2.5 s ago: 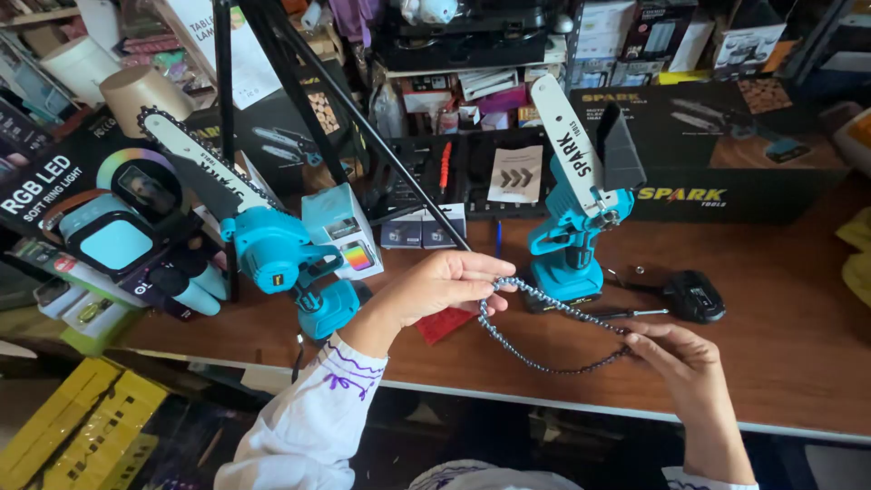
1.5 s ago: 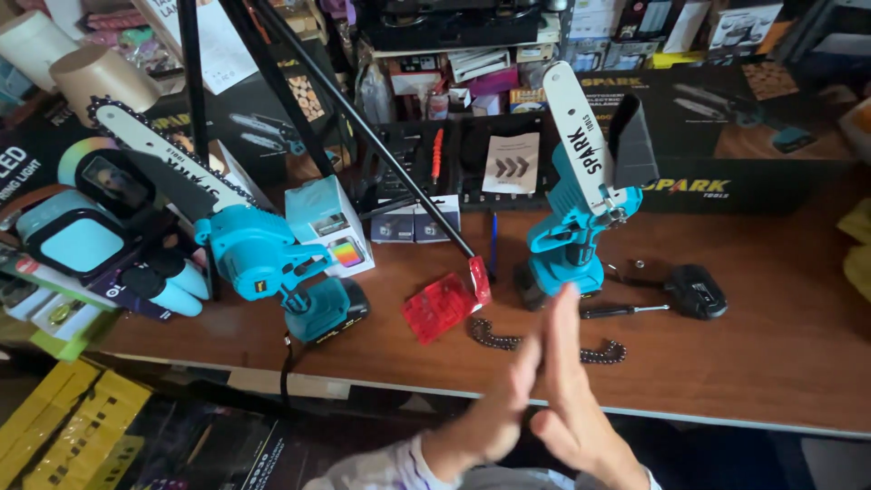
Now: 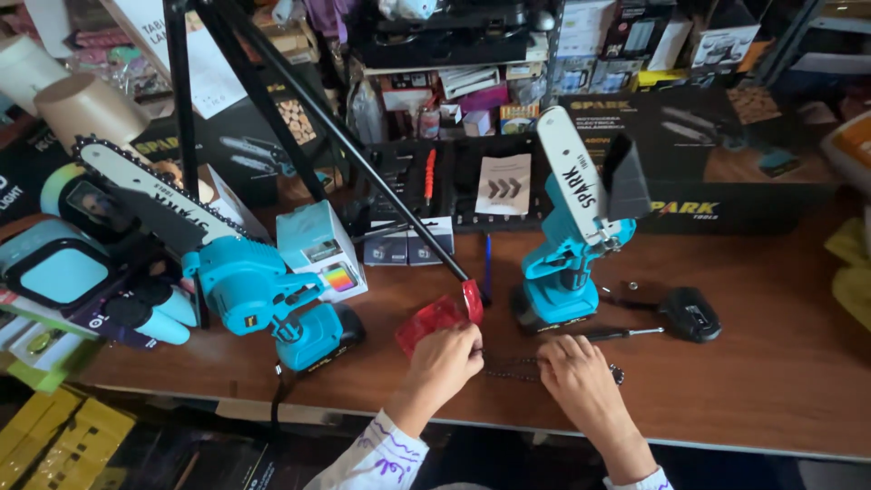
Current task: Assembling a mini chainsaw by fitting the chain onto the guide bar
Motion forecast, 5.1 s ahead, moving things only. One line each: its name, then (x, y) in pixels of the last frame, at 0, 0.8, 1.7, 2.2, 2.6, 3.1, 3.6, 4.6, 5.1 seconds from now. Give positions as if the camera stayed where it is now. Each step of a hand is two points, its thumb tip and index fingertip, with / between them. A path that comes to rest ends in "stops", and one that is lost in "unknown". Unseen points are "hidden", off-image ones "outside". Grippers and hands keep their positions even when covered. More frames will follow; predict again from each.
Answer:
dark metal saw chain loop: (533, 370) (577, 239) (585, 197) (587, 197) (586, 198) (582, 196) (581, 196) (564, 246) (591, 263)
left hand: (476, 353)/(474, 350) (546, 152)/(556, 133) (571, 104)/(574, 87) (568, 102)/(571, 85) (565, 102)/(568, 84) (560, 96)/(566, 83) (559, 100)/(561, 86) (550, 147)/(556, 182) (556, 196)/(567, 175)
right hand: (546, 363)/(545, 360) (620, 313)/(625, 316) (628, 276)/(622, 272) (630, 278)/(627, 275) (630, 277)/(624, 273) (627, 277)/(621, 272) (627, 276)/(623, 274) (620, 293)/(608, 292) (645, 303)/(649, 287)

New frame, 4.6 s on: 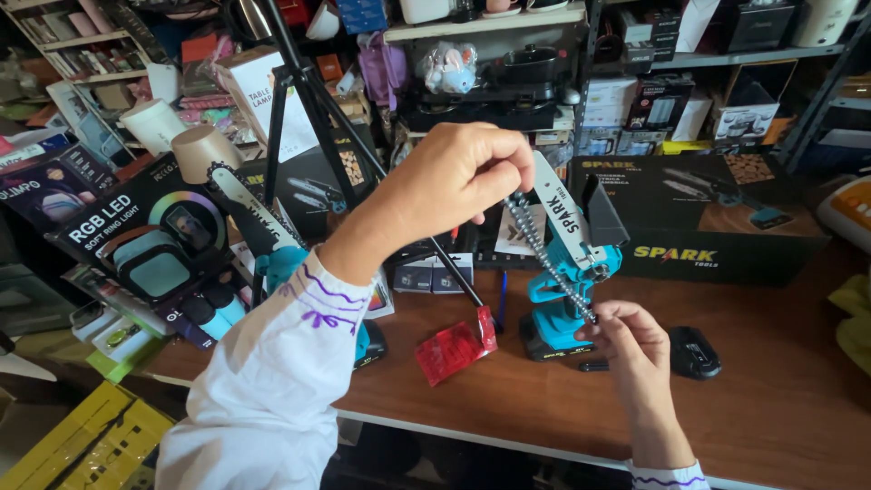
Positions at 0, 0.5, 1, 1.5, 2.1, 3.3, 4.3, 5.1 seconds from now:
dark metal saw chain loop: (547, 259) (568, 272) (567, 264) (563, 251) (560, 242) (559, 242) stops
left hand: (518, 169)/(524, 194) (519, 199)/(530, 189) (516, 198)/(524, 192) (528, 175)/(518, 177) (528, 161)/(524, 160) (525, 159)/(521, 155) (522, 159)/(518, 160) (521, 164)/(516, 165)
right hand: (608, 314)/(597, 313) (629, 323)/(632, 308) (637, 325)/(629, 330) (611, 324)/(601, 327) (601, 325)/(603, 320) stops

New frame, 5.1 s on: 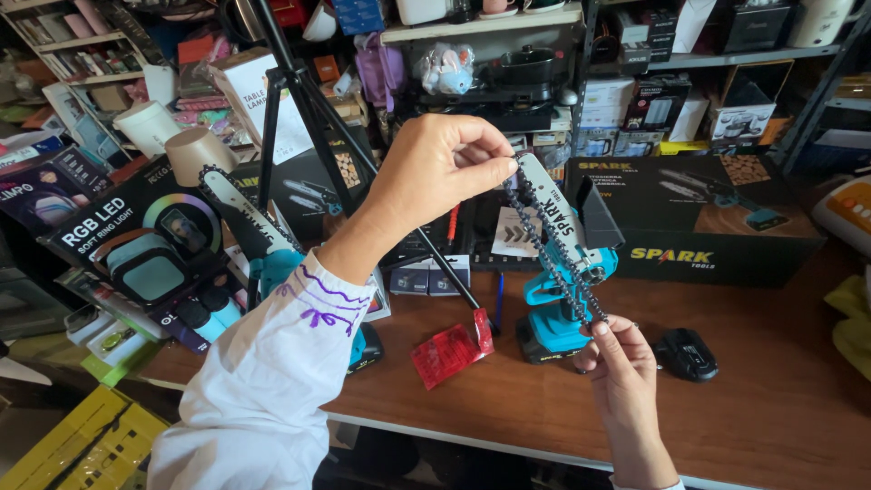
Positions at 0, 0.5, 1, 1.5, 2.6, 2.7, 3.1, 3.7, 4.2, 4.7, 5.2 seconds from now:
dark metal saw chain loop: (551, 249) (551, 249) (551, 249) (555, 246) (547, 253) (546, 253) (543, 258) (528, 286) (552, 318) (539, 318) (529, 323)
left hand: (516, 166)/(512, 167) (516, 168)/(512, 168) (514, 168)/(512, 167) (515, 166)/(513, 162) (507, 171)/(501, 170) (506, 168)/(502, 170) (509, 182)/(510, 167) (497, 200)/(513, 197) (466, 236)/(475, 225) (464, 259)/(472, 245) (483, 269)/(492, 256)
right hand: (601, 328)/(600, 326) (601, 327)/(600, 325) (601, 327)/(598, 326) (602, 328)/(606, 322) (606, 329)/(608, 325) (605, 328)/(604, 323) (599, 329)/(603, 319) (604, 341)/(602, 348) (673, 363)/(665, 354) (658, 362)/(653, 359) (605, 357)/(603, 351)

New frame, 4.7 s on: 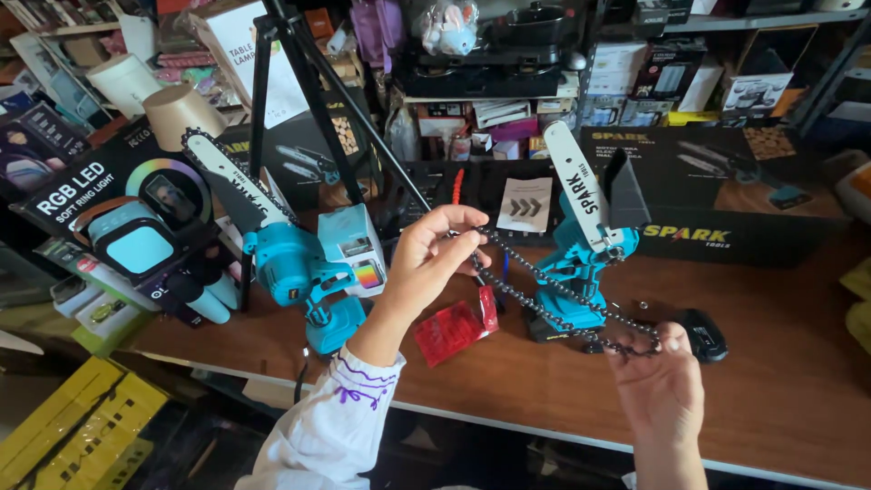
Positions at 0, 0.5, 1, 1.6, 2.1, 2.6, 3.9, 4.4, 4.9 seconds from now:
dark metal saw chain loop: (551, 299) (541, 304) (518, 321) (533, 325) (535, 325) (532, 325) (545, 324) stops
left hand: (476, 237)/(484, 222) (499, 249)/(508, 236) (523, 260)/(535, 244) (529, 268)/(545, 259) (524, 268)/(538, 259) (519, 269)/(532, 257) (508, 268)/(522, 260) stops
right hand: (671, 344)/(666, 342) (614, 338)/(612, 332) (561, 331)/(551, 308) (547, 329)/(542, 321) (553, 329)/(547, 324) (548, 336)/(554, 331) (557, 342)/(576, 335) (558, 347)/(587, 338) (569, 341)/(583, 329)

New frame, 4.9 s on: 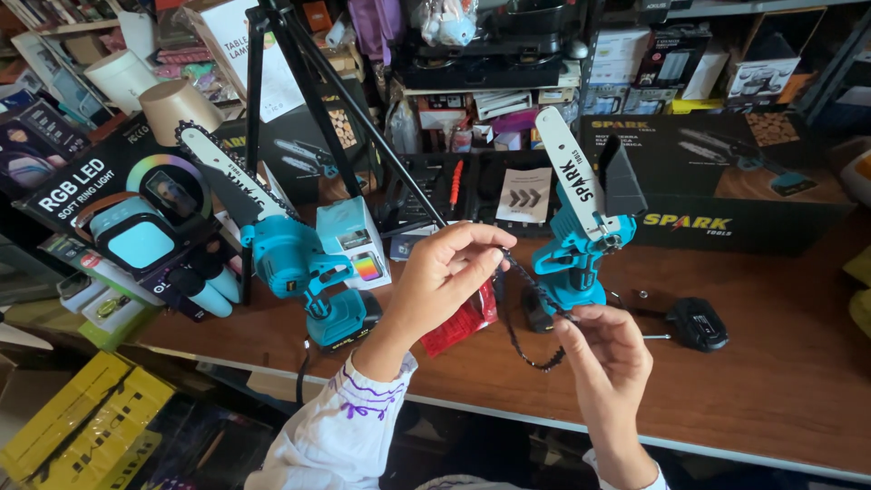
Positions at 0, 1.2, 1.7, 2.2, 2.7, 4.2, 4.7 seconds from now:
dark metal saw chain loop: (533, 309) (561, 169) (563, 167) (564, 173) (579, 200) (573, 219) (563, 224)
white SPARK guide bar: (572, 173) (570, 180) (570, 179) (570, 178) (583, 192) (575, 209) (564, 210)
left hand: (498, 256)/(511, 244) (534, 102)/(544, 88) (531, 106)/(541, 90) (535, 110)/(545, 91) (554, 140)/(578, 120) (527, 166)/(531, 143) (505, 174)/(505, 151)
right hand: (563, 328)/(577, 316) (611, 182)/(626, 172) (611, 183)/(626, 176) (609, 190)/(627, 180) (610, 233)/(624, 222) (616, 250)/(635, 236) (631, 238)/(639, 231)

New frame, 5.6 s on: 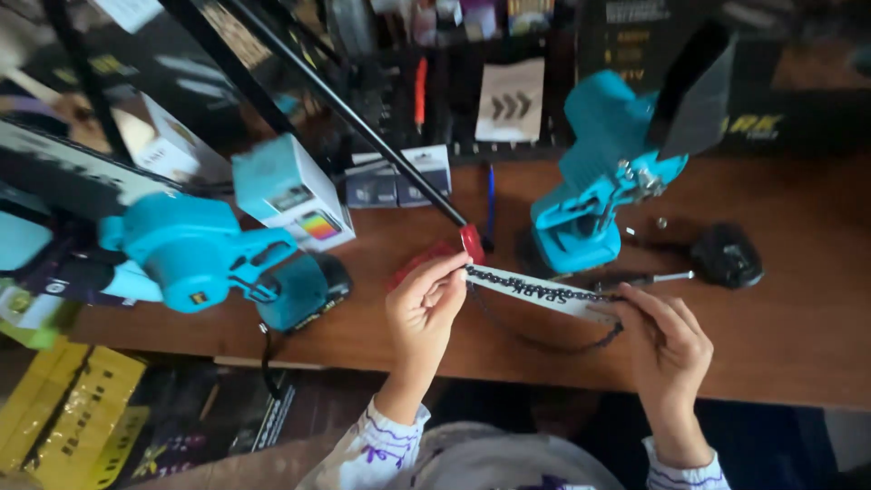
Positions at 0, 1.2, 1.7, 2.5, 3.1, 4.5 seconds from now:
dark metal saw chain loop: (542, 304) (538, 345) (533, 345) (529, 348) stops
white SPARK guide bar: (542, 294) (535, 332) (532, 337) (529, 339) stops
left hand: (464, 277)/(464, 258) (555, 352)/(550, 329) (553, 343)/(558, 334) (552, 343)/(554, 341) (552, 345)/(555, 341) (554, 351)/(550, 351)
right hand: (621, 304)/(625, 289) (588, 341)/(589, 331) (580, 348)/(587, 337) (578, 350)/(584, 348) stops

